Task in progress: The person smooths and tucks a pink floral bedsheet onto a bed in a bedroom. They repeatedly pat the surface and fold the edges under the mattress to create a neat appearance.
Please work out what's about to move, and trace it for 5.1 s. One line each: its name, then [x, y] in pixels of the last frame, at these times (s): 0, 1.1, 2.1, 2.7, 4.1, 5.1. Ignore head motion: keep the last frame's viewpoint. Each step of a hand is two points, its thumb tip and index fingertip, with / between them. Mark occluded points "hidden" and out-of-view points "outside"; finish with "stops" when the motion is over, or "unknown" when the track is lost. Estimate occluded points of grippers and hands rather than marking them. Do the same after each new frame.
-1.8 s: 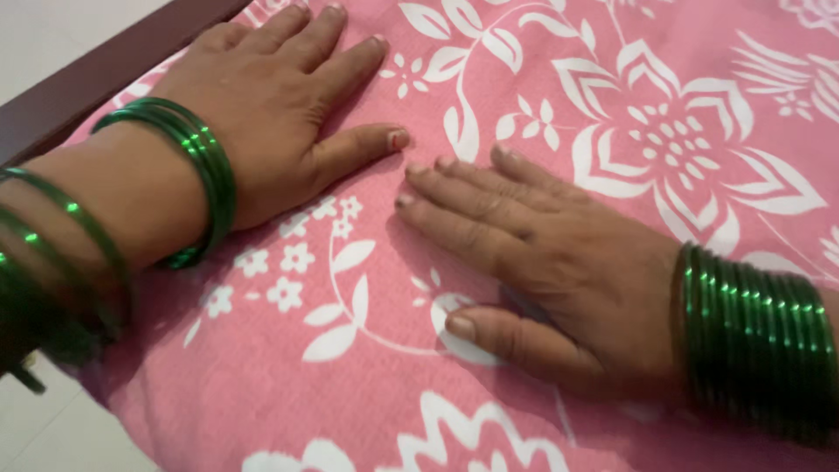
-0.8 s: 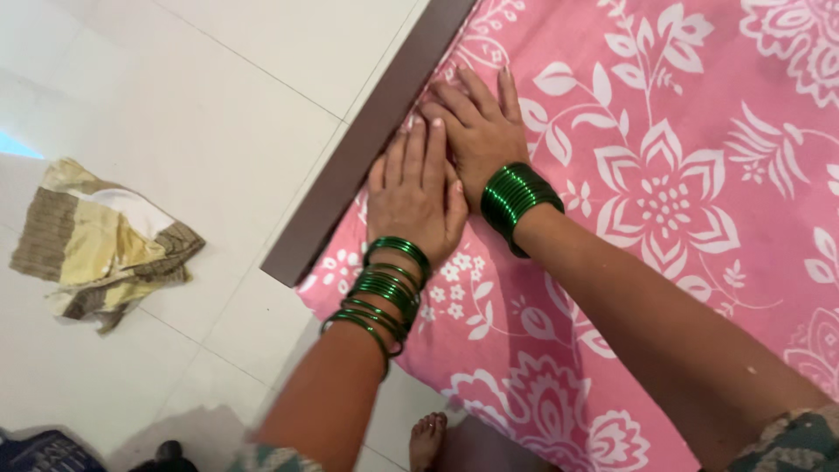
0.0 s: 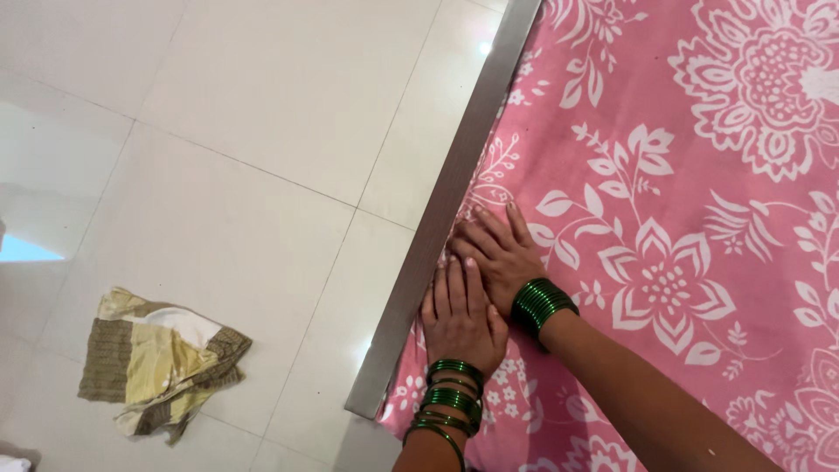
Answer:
pink floral bedsheet: [662, 249] [662, 301] [644, 349] [666, 300] [646, 307] [650, 334]
left hand: [493, 304]/[466, 258] [484, 320]/[470, 268] [494, 311]/[479, 259] [509, 229]/[499, 177] [518, 231]/[510, 179] [487, 336]/[533, 295]
right hand: [467, 266]/[454, 235] [465, 280]/[464, 233] [528, 308]/[576, 286] [537, 303]/[586, 282] [540, 307]/[589, 290] [397, 376]/[455, 343]

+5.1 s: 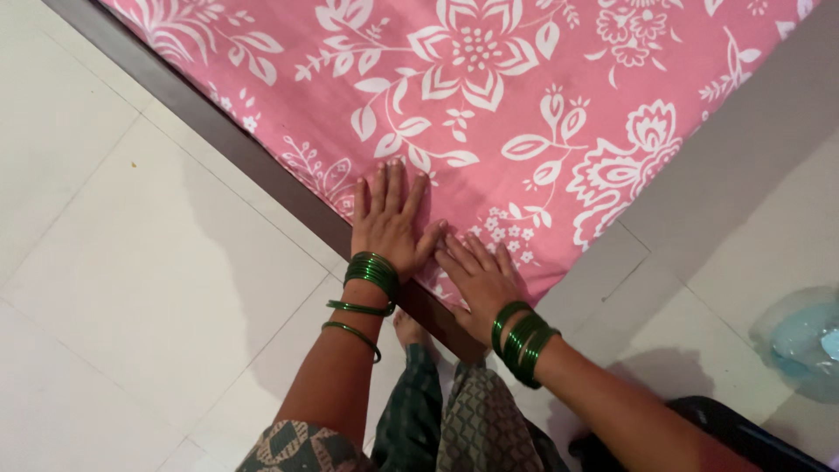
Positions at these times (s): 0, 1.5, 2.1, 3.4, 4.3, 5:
pink floral bedsheet: [478, 79] outside outside outside outside outside
left hand: [440, 225]/[417, 172] [434, 259]/[453, 202] [397, 234]/[397, 170] [354, 125]/[332, 79] [310, 105]/[297, 63] [259, 53]/[244, 10]
right hand: [451, 310]/[440, 252] [478, 320]/[468, 248] [424, 256]/[428, 204] [414, 136]/[419, 104] [335, 95]/[344, 46] [300, 128]/[295, 85]

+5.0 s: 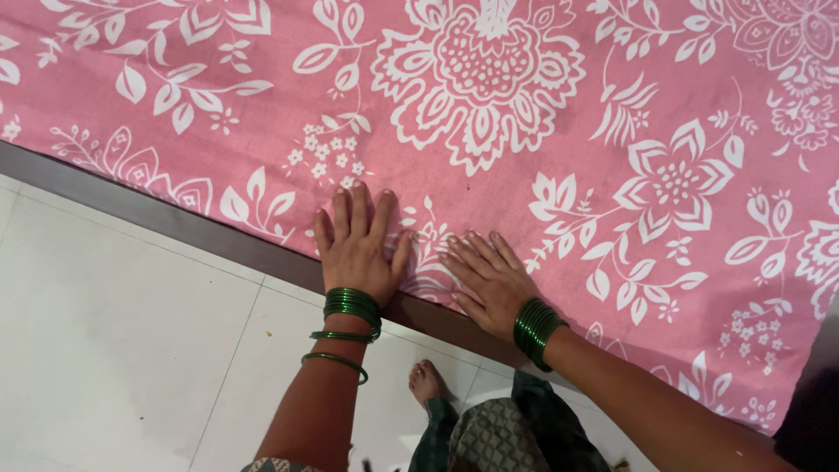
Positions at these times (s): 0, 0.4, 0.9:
pink floral bedsheet: [537, 151] [542, 143] [540, 117]

